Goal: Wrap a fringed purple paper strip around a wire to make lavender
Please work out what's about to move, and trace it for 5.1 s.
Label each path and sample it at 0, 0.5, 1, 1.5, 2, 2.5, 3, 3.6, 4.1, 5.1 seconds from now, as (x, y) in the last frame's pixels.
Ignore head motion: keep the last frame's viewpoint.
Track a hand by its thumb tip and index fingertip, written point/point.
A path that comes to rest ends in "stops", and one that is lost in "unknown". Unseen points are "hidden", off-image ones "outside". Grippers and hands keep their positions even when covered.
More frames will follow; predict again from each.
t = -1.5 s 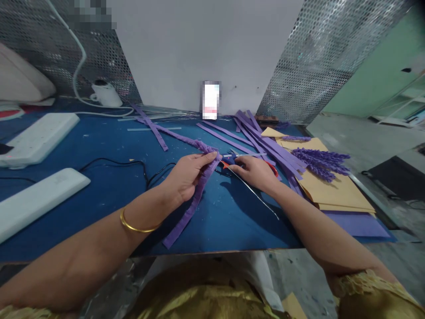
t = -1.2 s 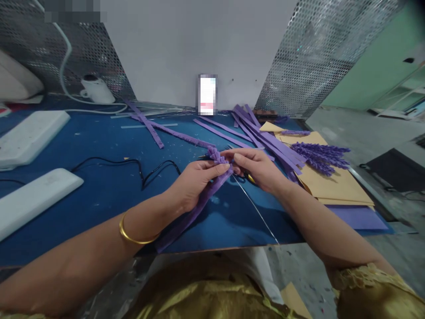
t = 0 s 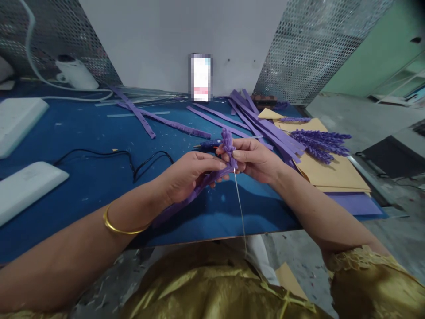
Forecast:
purple paper lavender sprig on wire: (230, 159) (228, 161) (228, 156) (224, 158) (227, 158) (227, 159) (226, 161) (227, 160) (223, 153) (230, 160)
left hand: (229, 166)/(229, 173) (229, 172)/(229, 179) (229, 173)/(229, 175) (231, 167)/(229, 167) (230, 164)/(227, 169) (233, 167)/(227, 171) (236, 171)/(229, 174) (236, 168)/(228, 176) (233, 159)/(228, 160) (229, 172)/(229, 174)
right hand: (230, 154)/(219, 151) (222, 165)/(227, 162) (215, 162)/(229, 159) (224, 156)/(222, 153) (224, 155)/(228, 153) (228, 147)/(226, 150) (223, 152)/(230, 157) (222, 152)/(231, 158) (224, 158)/(222, 147) (225, 166)/(231, 162)

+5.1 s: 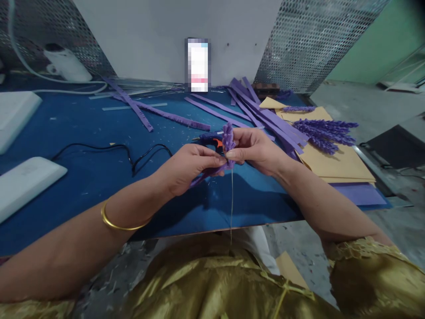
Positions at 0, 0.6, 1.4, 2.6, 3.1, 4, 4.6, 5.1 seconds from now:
purple paper lavender sprig on wire: (229, 151) (228, 145) (227, 146) (203, 130) (204, 135) (202, 136) (203, 131) (201, 132)
left hand: (229, 164)/(229, 165) (231, 163)/(228, 168) (229, 164)/(228, 167) (220, 136)/(214, 140) (215, 125)/(212, 130) (187, 98)/(190, 111) (197, 106)/(200, 112) (211, 122)/(208, 129)
right hand: (223, 157)/(231, 153) (215, 151)/(234, 148) (214, 151)/(233, 148) (213, 156)/(216, 164) (217, 157)/(213, 161) (217, 153)/(215, 159) (219, 146)/(221, 152) (220, 149)/(220, 152)

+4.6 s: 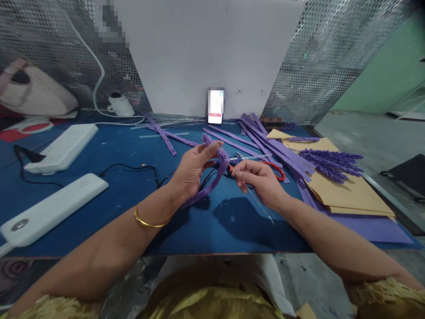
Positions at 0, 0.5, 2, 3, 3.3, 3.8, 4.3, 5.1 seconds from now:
purple paper lavender sprig on wire: (222, 159) (221, 161) (225, 161) (222, 167) (219, 165) (222, 167) (217, 162) (209, 156)
blue hot glue gun: (233, 164) (233, 164) (233, 164) (233, 164) (233, 164) (240, 166) (264, 145) (242, 162)
left hand: (221, 143)/(220, 145) (230, 153)/(226, 158) (232, 153)/(227, 158) (233, 159)/(229, 166) (231, 159)/(225, 165) (231, 160)/(226, 166) (226, 154)/(224, 159) (217, 145)/(215, 151)
right hand: (235, 172)/(236, 177) (236, 175)/(236, 177) (240, 171)/(238, 174) (236, 174)/(237, 177) (245, 159)/(247, 164) (236, 169)/(245, 175) (254, 147)/(254, 146) (240, 173)/(244, 171)

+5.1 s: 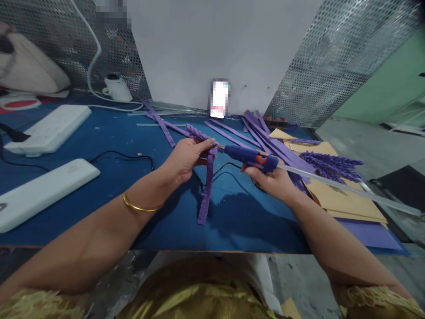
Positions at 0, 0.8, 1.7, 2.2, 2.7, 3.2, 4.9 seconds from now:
purple paper lavender sprig on wire: (211, 150) (212, 150) (211, 150) (210, 149) (211, 149) (211, 149) (220, 157)
blue hot glue gun: (251, 158) (250, 159) (249, 161) (248, 163) (246, 166) (245, 168) hidden
left hand: (220, 139)/(217, 145) (222, 139)/(220, 145) (220, 139)/(218, 144) (219, 138)/(218, 143) (219, 138)/(217, 143) (219, 138)/(217, 142) (228, 148)/(227, 154)
right hand: (242, 170)/(246, 168) (238, 171)/(244, 167) (237, 173)/(247, 172) (235, 176)/(250, 174) (234, 179)/(252, 178) (233, 181)/(249, 178) unknown

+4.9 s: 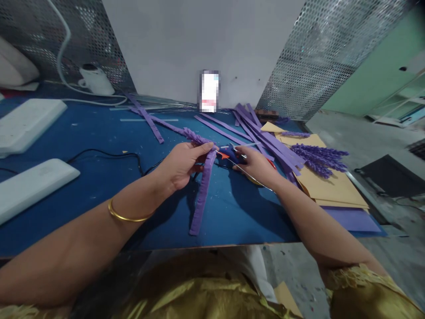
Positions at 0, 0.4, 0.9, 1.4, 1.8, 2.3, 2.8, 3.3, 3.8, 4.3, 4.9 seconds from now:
purple paper lavender sprig on wire: (210, 152) (209, 152) (223, 165) (228, 166) (230, 164) (235, 168) (237, 170) (235, 173) (235, 168) (230, 167) (230, 166)
blue hot glue gun: hidden (228, 155) (218, 154) stops
left hand: (217, 143)/(217, 149) (217, 142)/(217, 148) (236, 166)/(234, 173) (238, 168)/(236, 173) (236, 169)/(231, 174) (236, 176)/(236, 180) (236, 182)/(236, 185) (236, 184)/(232, 188) (238, 184)/(234, 185) (235, 179)/(233, 181) (238, 180)/(236, 181)

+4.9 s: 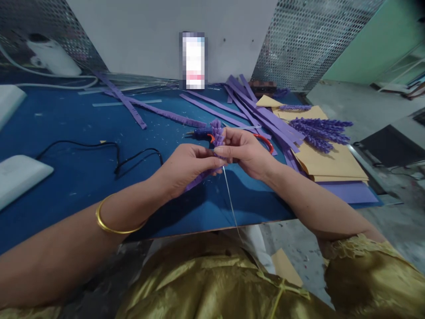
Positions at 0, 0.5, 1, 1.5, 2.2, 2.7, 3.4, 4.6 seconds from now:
left hand: (228, 163)/(227, 164) (230, 161)/(227, 165) (230, 161)/(226, 163) (227, 145)/(223, 157) (223, 162)/(223, 165) (221, 159)/(219, 166) (225, 164)/(221, 164) (229, 151)/(221, 154)
right hand: (212, 150)/(222, 148) (213, 149)/(224, 148) (214, 147)/(222, 146) (222, 143)/(224, 141) (223, 156)/(229, 150) (215, 155)/(228, 149) (210, 154)/(227, 149) (218, 152)/(213, 140)

